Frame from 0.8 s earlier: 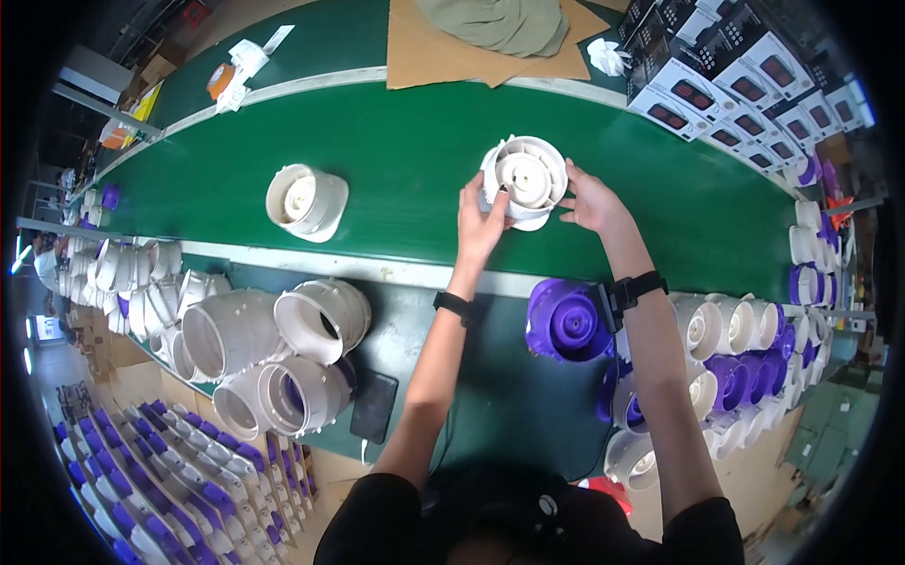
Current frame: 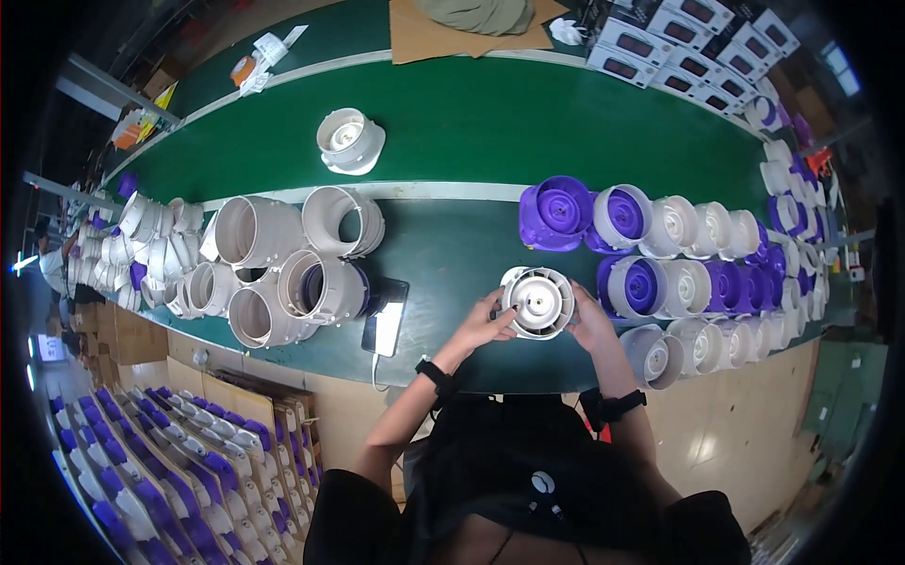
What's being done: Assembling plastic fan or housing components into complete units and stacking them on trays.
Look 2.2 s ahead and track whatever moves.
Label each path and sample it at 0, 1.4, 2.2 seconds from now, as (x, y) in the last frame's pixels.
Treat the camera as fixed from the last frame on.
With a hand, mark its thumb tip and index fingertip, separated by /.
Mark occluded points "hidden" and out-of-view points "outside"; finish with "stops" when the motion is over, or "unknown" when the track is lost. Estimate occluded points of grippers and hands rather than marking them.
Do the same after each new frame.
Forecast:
white plastic fan housing assembly: (537, 302) (552, 292) (567, 286)
left hand: (513, 309)/(504, 288) (506, 248)/(493, 241) (394, 171)/(382, 165)
right hand: (575, 282)/(564, 280) (569, 266)/(583, 254) (456, 130)/(461, 135)

